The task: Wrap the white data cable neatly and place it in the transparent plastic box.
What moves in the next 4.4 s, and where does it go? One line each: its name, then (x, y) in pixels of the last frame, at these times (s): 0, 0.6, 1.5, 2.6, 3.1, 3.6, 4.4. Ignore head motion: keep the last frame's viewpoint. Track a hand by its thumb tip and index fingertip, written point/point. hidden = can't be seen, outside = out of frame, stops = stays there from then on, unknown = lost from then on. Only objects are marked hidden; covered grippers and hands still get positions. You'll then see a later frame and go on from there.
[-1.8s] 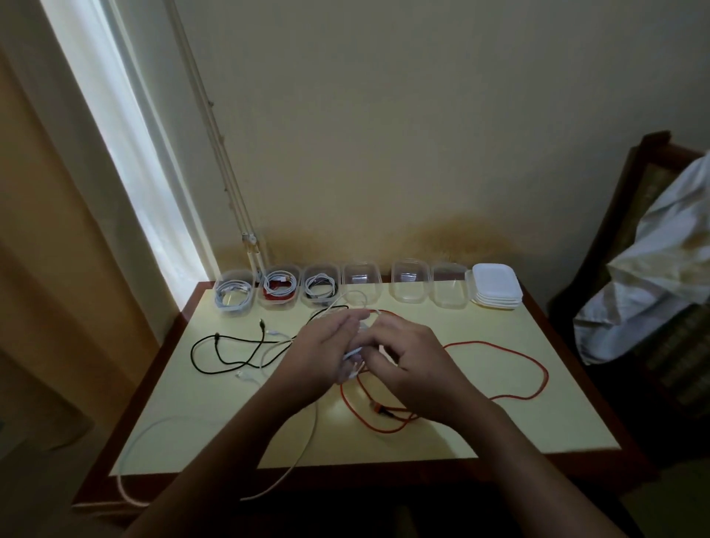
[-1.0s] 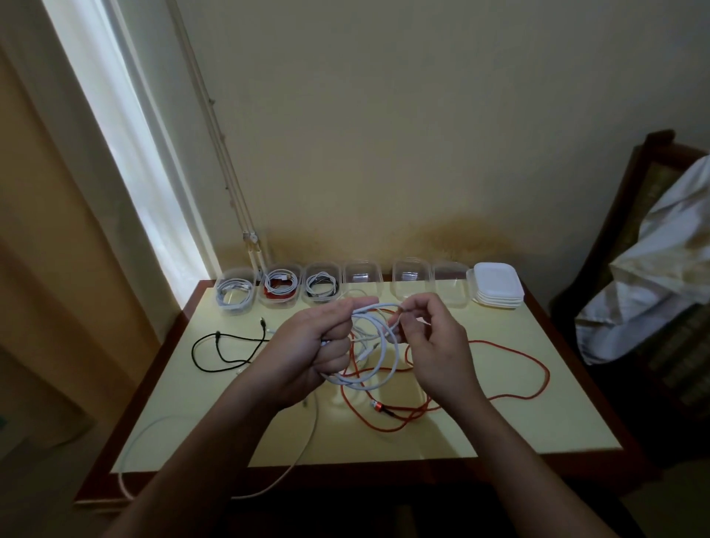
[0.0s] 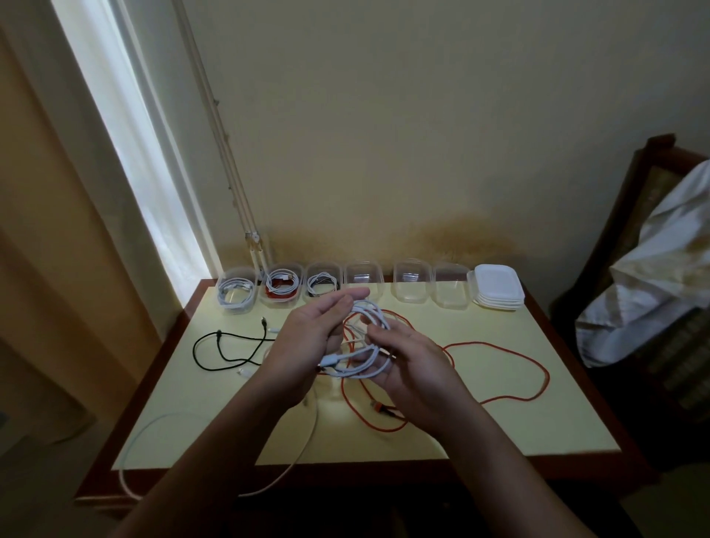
white data cable: (362, 342) (365, 336) (357, 331) (356, 298) (359, 274) (357, 291) (382, 293)
left hand: (348, 305)/(369, 298) (346, 297)/(366, 290) (321, 291)/(337, 299) (332, 270)/(348, 257) (331, 235)/(341, 224) (339, 263)/(349, 252) (347, 317)/(323, 304)
right hand: (365, 331)/(353, 320) (355, 360)/(358, 319) (383, 343)/(373, 324) (363, 313)/(353, 294) (401, 284)/(388, 262) (390, 301)/(386, 275) (403, 299)/(404, 287)

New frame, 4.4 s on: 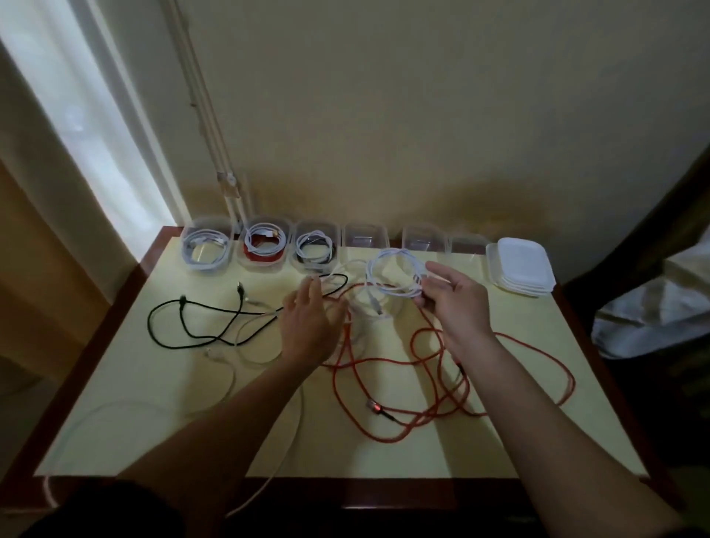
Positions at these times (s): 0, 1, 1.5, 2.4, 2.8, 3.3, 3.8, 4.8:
white data cable: (395, 274) (360, 242) (366, 252) stops
white data cable: (47, 479) (47, 479) (47, 479) (47, 479) (61, 496) (305, 313) (333, 315) (420, 254)
left hand: (346, 299)/(316, 277) (341, 310)/(327, 284) (342, 310)/(324, 279) (298, 433)/(273, 425) (295, 428)/(283, 425) (179, 387)/(175, 423) (309, 338)/(282, 387) (366, 302)/(371, 350)
right hand: (423, 285)/(425, 268) (369, 236)/(369, 241) (384, 286)/(379, 282) (416, 416)/(410, 406) (283, 446)/(276, 418) (418, 351)/(429, 334) (350, 341)/(345, 351) (471, 267)/(459, 278)

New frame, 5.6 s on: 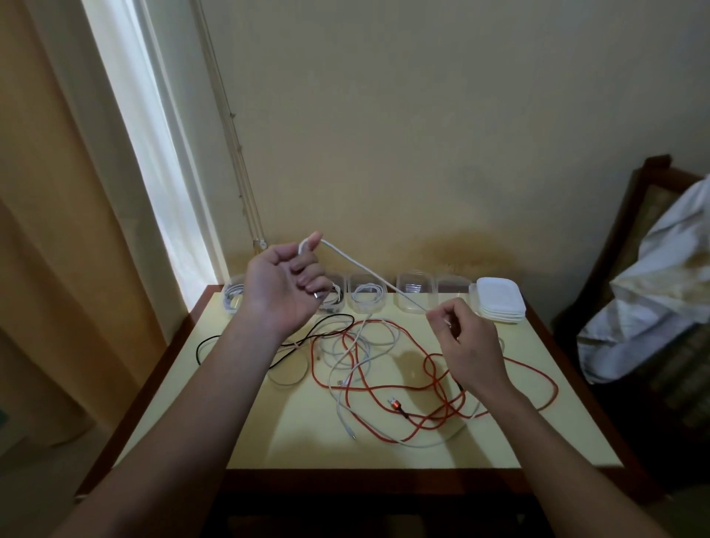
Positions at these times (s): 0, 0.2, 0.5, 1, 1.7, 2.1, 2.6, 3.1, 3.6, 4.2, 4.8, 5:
white data cable: (383, 282) (362, 291) (369, 311) (385, 339) (304, 259) (368, 334) (366, 340) (352, 320) (289, 285) (335, 329) (349, 345) (329, 320)
left hand: (304, 253)/(321, 238) (312, 253)/(324, 242) (370, 286)/(385, 288) (381, 292)/(370, 318) (264, 248)/(255, 254) (346, 292)/(359, 314) (357, 307)/(341, 322) (336, 275)/(360, 277) (267, 244)/(273, 242) (335, 289)/(352, 287) (345, 303)/(368, 301) (318, 278)/(343, 274)
right hand: (432, 312)/(437, 324) (420, 328)/(416, 331) (388, 325)/(379, 320) (389, 287)/(387, 307) (420, 320)/(418, 323) (377, 310)/(387, 321) (378, 295)/(375, 312) (382, 306)/(396, 323) (398, 314)/(400, 318) (344, 318)/(344, 321) (364, 291)/(373, 291) (383, 307)/(390, 326)

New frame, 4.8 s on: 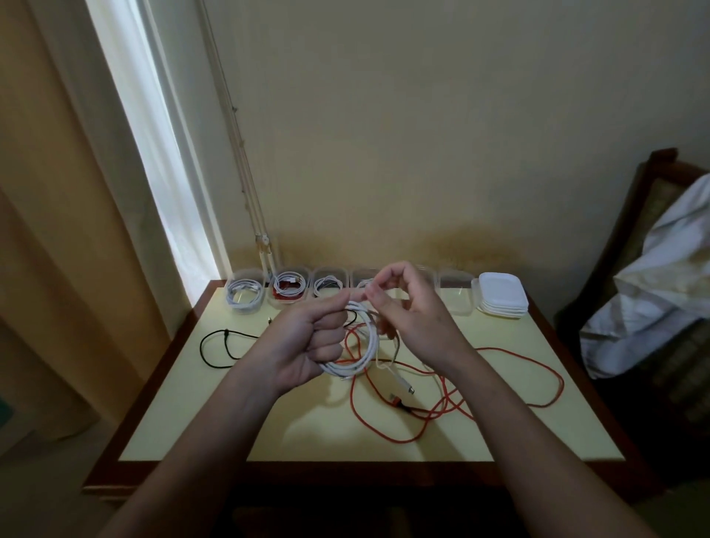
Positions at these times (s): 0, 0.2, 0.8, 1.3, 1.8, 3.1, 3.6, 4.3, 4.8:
white data cable: (352, 338) (331, 314) (288, 293) (364, 328) (311, 267) (338, 306) (355, 314) (354, 324) (330, 305)
left hand: (348, 296)/(371, 295) (321, 272)/(346, 268) (284, 258)/(294, 245) (362, 276)/(375, 297) (286, 229)/(307, 223) (337, 278)/(354, 267) (344, 272)/(364, 271) (345, 285)/(359, 280) (318, 261)/(338, 258)
right hand: (366, 285)/(375, 285) (386, 301)/(393, 320) (392, 313)/(404, 329) (356, 281)/(369, 303) (403, 279)/(412, 304) (401, 302)/(399, 300) (406, 307)/(406, 306) (373, 295)/(358, 305) (361, 324)/(351, 304)

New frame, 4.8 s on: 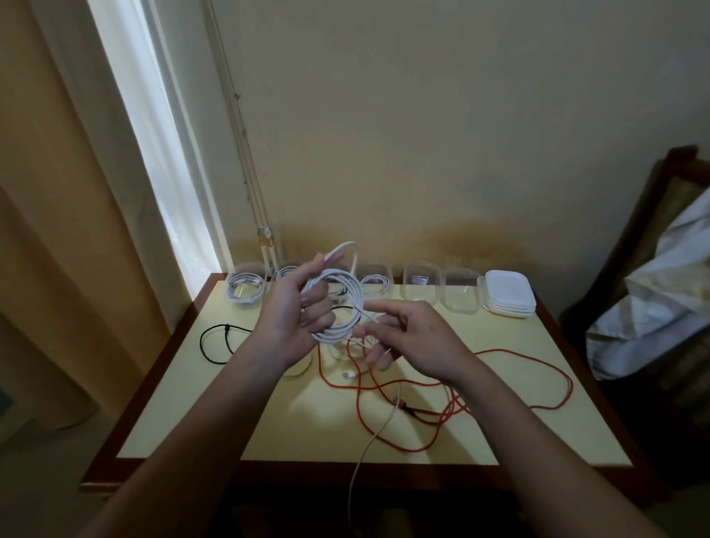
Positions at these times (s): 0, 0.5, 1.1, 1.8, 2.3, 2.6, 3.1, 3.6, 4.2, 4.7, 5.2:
white data cable: (336, 305) (344, 314) (360, 306) (388, 327) (367, 289) (382, 284) (396, 280) (409, 291) (371, 308) (369, 288) (378, 269)
left hand: (325, 259)/(345, 256) (325, 265)/(351, 268) (330, 267)/(351, 263) (372, 281)/(389, 288) (349, 250)/(353, 253) (364, 243)/(370, 242) (368, 243)/(385, 240) (400, 268)/(401, 245) (345, 273)/(360, 273) (349, 268)/(357, 263) (364, 261)/(368, 254)
right hand: (368, 326)/(359, 305) (440, 321)/(438, 325) (402, 318)/(399, 315) (375, 342)/(373, 321) (395, 338)/(394, 335) (408, 342)/(405, 343) (411, 316)/(403, 304) (406, 297)/(387, 298) (392, 349)/(389, 336) (394, 319)/(393, 311) (387, 273)/(381, 273)

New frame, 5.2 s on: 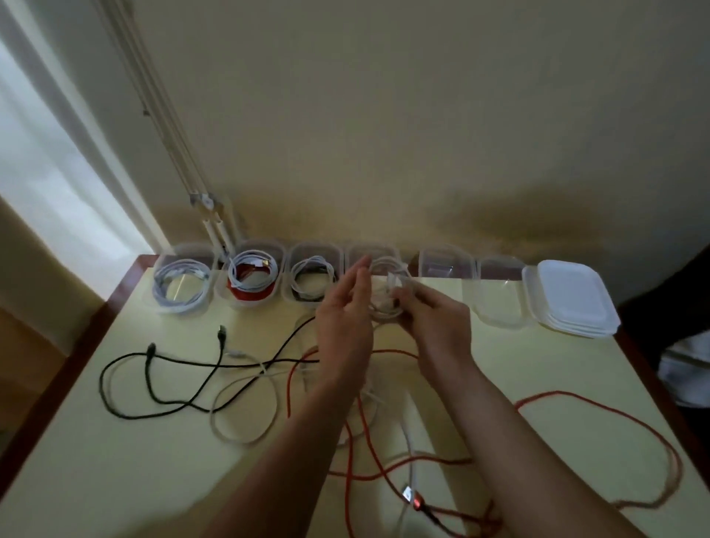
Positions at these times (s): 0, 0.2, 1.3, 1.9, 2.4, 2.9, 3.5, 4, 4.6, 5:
white data cable: (386, 287) (392, 262) (371, 283) (384, 304) (384, 304) (384, 304) (384, 304) (384, 304) hidden hidden
white data cable: (402, 427) (402, 427) (402, 427) (404, 414) (446, 264) (439, 281) (529, 232) (427, 284) (494, 402) (467, 381)
left hand: (361, 268)/(369, 253) (365, 302)/(347, 276) (369, 332)/(356, 295) (393, 415)/(365, 428) (432, 422)/(438, 451) (458, 366)/(479, 361) (509, 529)/outside unknown
right hand: (400, 283)/(391, 285) (406, 255)/(402, 251) (377, 278)/(374, 254) (402, 438)/(411, 450) (500, 317)/(504, 342) (529, 353)/(558, 266) outside outside unknown

